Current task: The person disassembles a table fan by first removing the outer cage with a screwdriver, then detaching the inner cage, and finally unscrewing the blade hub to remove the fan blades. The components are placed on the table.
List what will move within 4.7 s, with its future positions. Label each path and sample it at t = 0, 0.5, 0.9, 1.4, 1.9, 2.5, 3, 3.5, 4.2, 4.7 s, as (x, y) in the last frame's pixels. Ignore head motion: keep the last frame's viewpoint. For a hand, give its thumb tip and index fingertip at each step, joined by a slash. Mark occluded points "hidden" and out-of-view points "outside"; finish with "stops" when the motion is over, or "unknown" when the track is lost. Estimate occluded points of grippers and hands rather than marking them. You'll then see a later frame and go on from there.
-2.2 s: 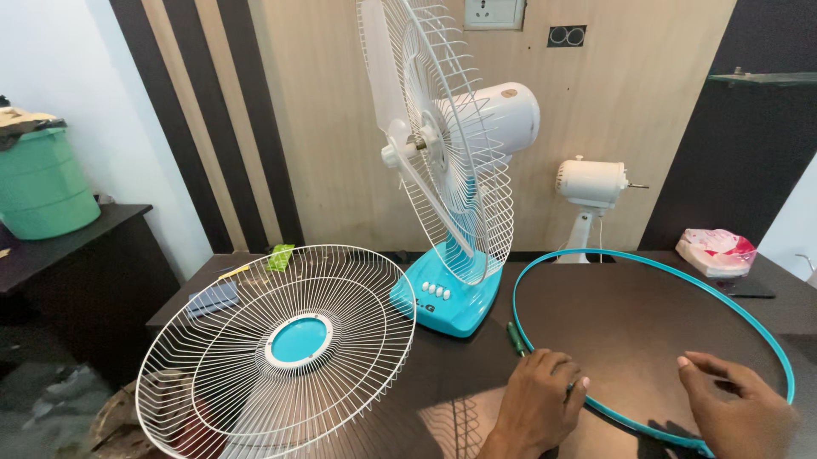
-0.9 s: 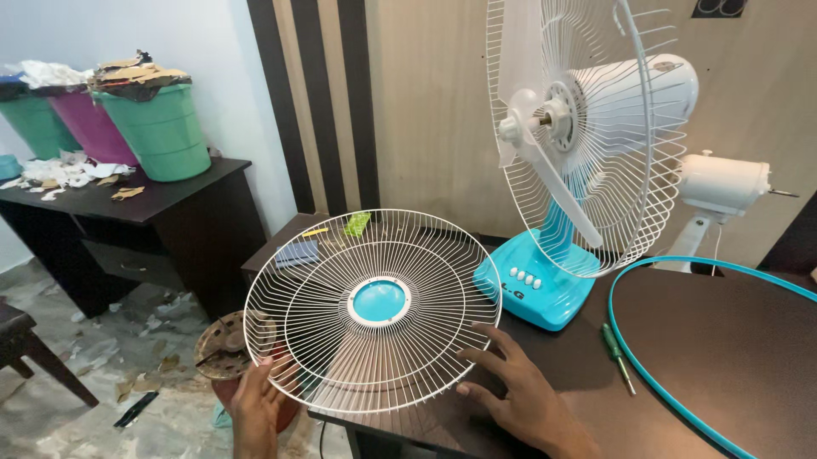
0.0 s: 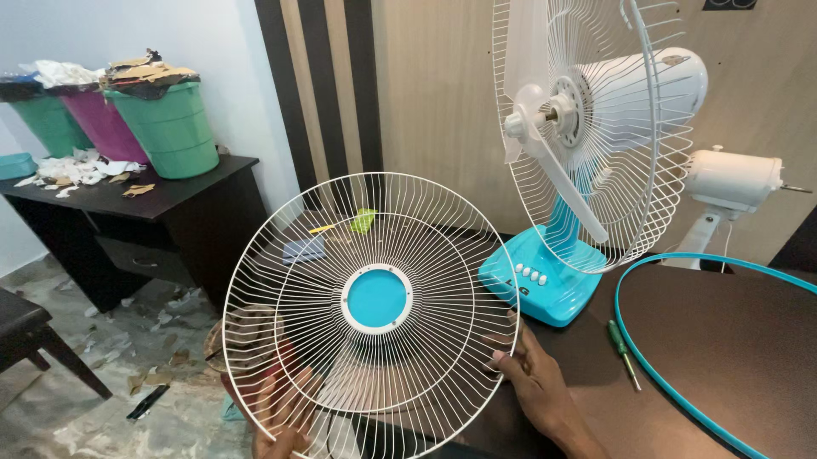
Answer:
white wire front fan guard with blue center: (377, 302) (360, 291) (363, 280) (467, 196) (710, 143) outside outside outside (798, 356) (799, 358)
left hand: (302, 440)/(282, 382) (303, 418)/(296, 367) (306, 386)/(310, 339) (327, 351)/(343, 310) (408, 335)/(429, 285) outside/(799, 269) (766, 341)/(713, 297) (744, 410)/(670, 339) (727, 395)/(643, 334) (741, 398)/(653, 331)
right hand: (496, 353)/(512, 309) (516, 359)/(526, 300) (611, 366)/(631, 306) outside outside outside outside outside outside outside

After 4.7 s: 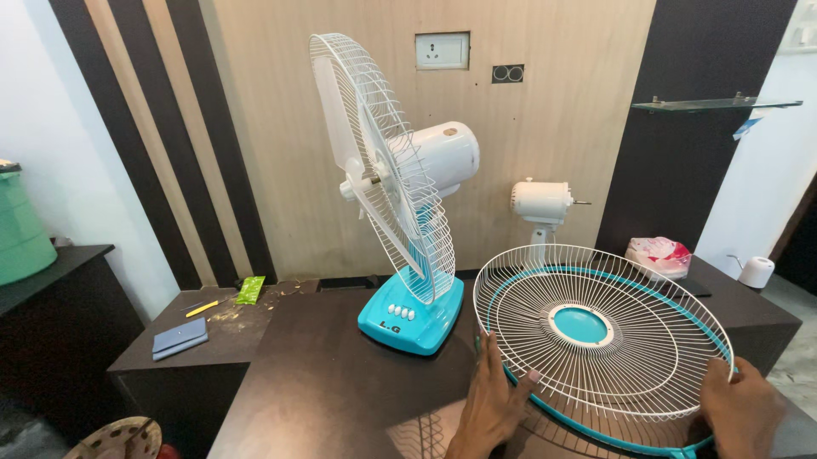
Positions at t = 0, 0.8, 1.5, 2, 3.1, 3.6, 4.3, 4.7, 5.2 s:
blue and white table fan: (419, 217) (419, 217) (419, 217) (419, 217) (406, 220) (385, 233) (376, 236) (376, 236) (381, 241)
left hand: (538, 369)/(485, 333) (490, 349)/(487, 337) (335, 214)/(324, 210) (350, 223)/(333, 218) (387, 319)/(373, 298) (390, 334)/(359, 321) (388, 348)/(344, 299) (400, 366)/(343, 306) (405, 369)/(367, 309)
right hand: (720, 364)/(722, 372) (681, 335)/(669, 336) (411, 311)/(448, 246) (427, 311)/(445, 274) (422, 345)/(425, 319) (435, 342)/(425, 316) (409, 360)/(424, 325) (405, 319)/(419, 293) (455, 264)/(459, 250)

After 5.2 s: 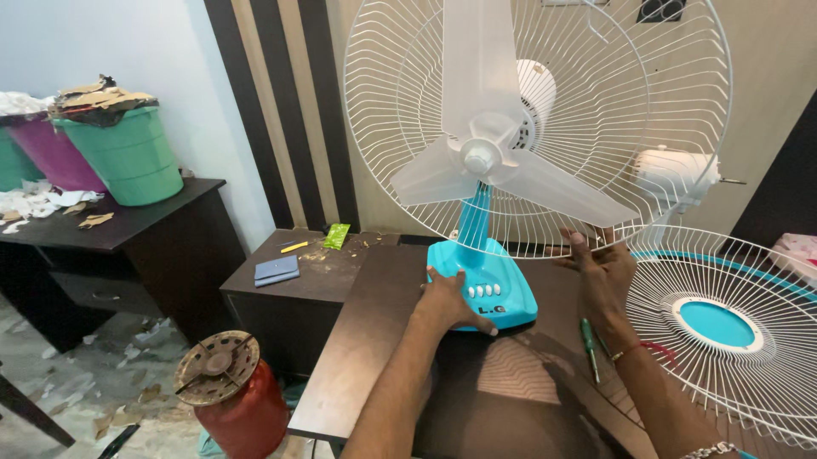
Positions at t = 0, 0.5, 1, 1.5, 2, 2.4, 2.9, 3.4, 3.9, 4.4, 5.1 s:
translucent three-blade fan propeller: (483, 152) (483, 152) (483, 152) (483, 152) (483, 152) (483, 152) (483, 152) (500, 113) (475, 91) (479, 94) (526, 138)
white blade hub nut: (477, 159) (477, 159) (477, 159) (477, 159) (477, 159) (477, 159) (477, 159) (477, 159) (471, 101) (475, 101) (528, 142)
left hand: (492, 338)/(454, 269) (484, 339)/(457, 271) (491, 339)/(452, 276) (512, 335)/(470, 304) (520, 321)/(479, 314) (458, 303)/(427, 265) (459, 300)/(435, 271) (482, 145)/(473, 148) (494, 155)/(482, 153) (489, 147)/(468, 142) (512, 149)/(492, 127)
right hand: (575, 233)/(579, 218) (584, 220)/(572, 219) (517, 324)/(528, 287) (538, 314)/(520, 290) (531, 296)/(531, 287) (515, 329)/(523, 297) (519, 312)/(527, 296) (498, 197)/(518, 194) (513, 176)/(532, 185) (515, 191)/(549, 171) (512, 176)/(543, 147)

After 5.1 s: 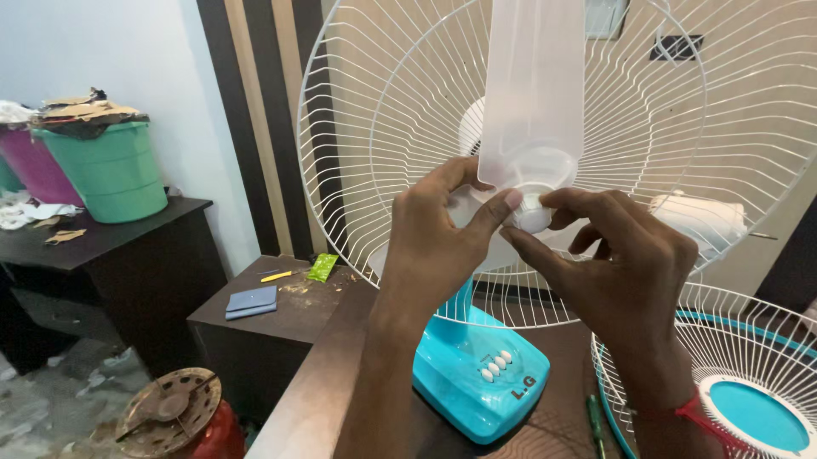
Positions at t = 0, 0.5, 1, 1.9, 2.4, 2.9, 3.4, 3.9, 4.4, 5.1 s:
translucent three-blade fan propeller: (531, 194) (523, 195) (531, 184) (524, 186) (527, 184) (534, 187) (538, 181) (538, 183) (542, 184) (531, 176)
white blade hub nut: (531, 212) (530, 214) (535, 202) (528, 204) (530, 203) (535, 208) (542, 205) (541, 205) (546, 205) (532, 200)
left hand: (514, 195)/(493, 168) (504, 214)/(506, 191) (517, 205)/(511, 185) (500, 194)/(502, 176) (503, 195)/(500, 183) (501, 198)/(494, 202) (512, 177)/(501, 195) (513, 179)/(504, 195) (514, 182)/(499, 207) (509, 176)/(503, 151)
right hand: (515, 226)/(553, 196) (510, 230)/(541, 198) (513, 233)/(554, 197) (514, 224)/(606, 205) (520, 231)/(547, 202) (522, 234)/(554, 212) (513, 220)/(573, 228) (515, 214)/(559, 237) (521, 214)/(563, 251) (511, 223)/(565, 225)

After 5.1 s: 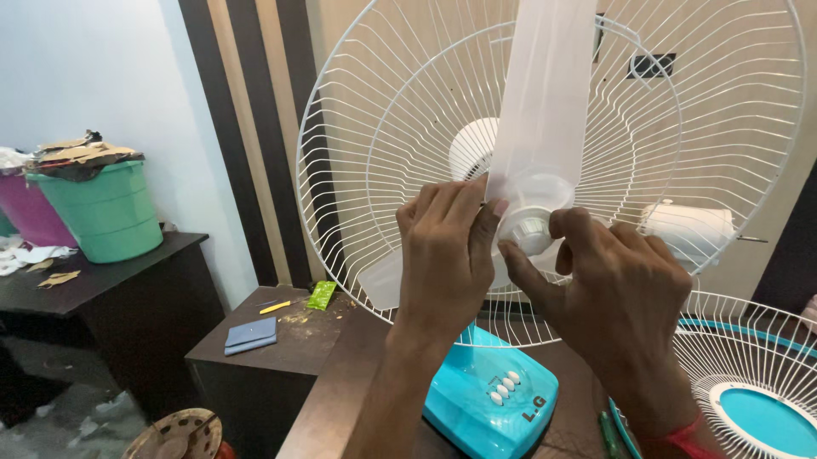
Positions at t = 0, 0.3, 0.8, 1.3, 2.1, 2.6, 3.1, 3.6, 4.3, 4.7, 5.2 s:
left hand: (503, 204)/(495, 181) (511, 203)/(504, 179) (501, 226)/(491, 226) (489, 211)/(479, 213) (471, 234)/(466, 229) (474, 243)/(447, 265) (519, 291)/(517, 248) (510, 282)/(524, 209) (508, 279)/(523, 222) (496, 278)/(513, 236) (498, 273)/(516, 226)
right hand: (508, 248)/(560, 248) (511, 237)/(563, 250) (534, 229)/(565, 274) (533, 250)/(566, 228) (519, 256)/(554, 231) (516, 247)/(560, 245) (566, 263)/(561, 225) (582, 260)/(573, 231) (569, 264)/(559, 237) (566, 268)/(561, 227) (568, 270)/(567, 215)

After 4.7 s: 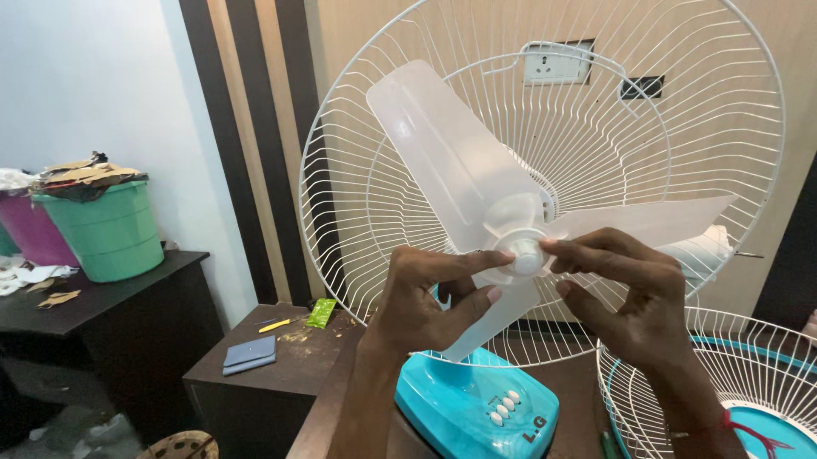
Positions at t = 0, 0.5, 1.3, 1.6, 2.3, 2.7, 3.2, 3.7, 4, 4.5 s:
left hand: (491, 294)/(506, 254) (493, 290)/(509, 244) (488, 293)/(500, 262) (490, 295)/(505, 254) (508, 277)/(500, 264) (514, 284)/(487, 264) (505, 272)/(476, 264) (515, 276)/(473, 265) (517, 285)/(467, 278) (510, 277)/(462, 280)

